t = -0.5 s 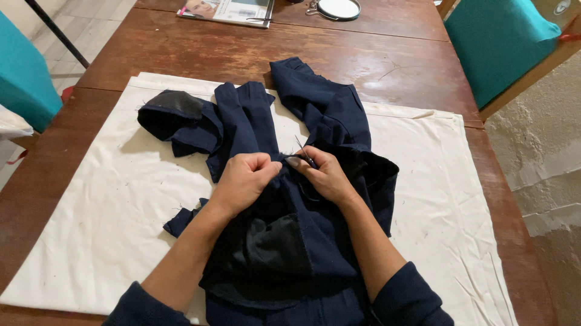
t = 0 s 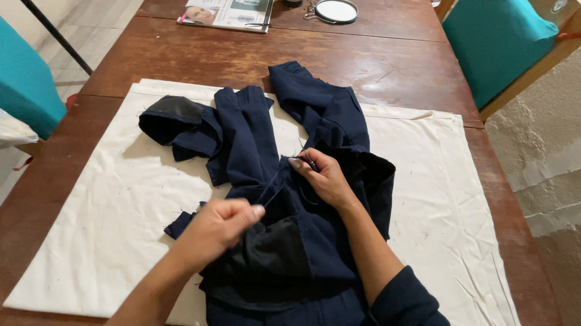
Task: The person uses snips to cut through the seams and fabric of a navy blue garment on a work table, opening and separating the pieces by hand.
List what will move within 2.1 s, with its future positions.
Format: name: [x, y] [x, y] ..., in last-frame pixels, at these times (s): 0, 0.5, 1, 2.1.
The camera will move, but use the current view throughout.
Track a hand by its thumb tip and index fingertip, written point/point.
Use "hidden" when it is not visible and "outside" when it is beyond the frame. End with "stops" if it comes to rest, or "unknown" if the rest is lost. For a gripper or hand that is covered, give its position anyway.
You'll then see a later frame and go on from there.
left hand: [263, 210]/[237, 231] [273, 163]/[275, 172] [304, 209]/[280, 227] [275, 192]/[265, 217]

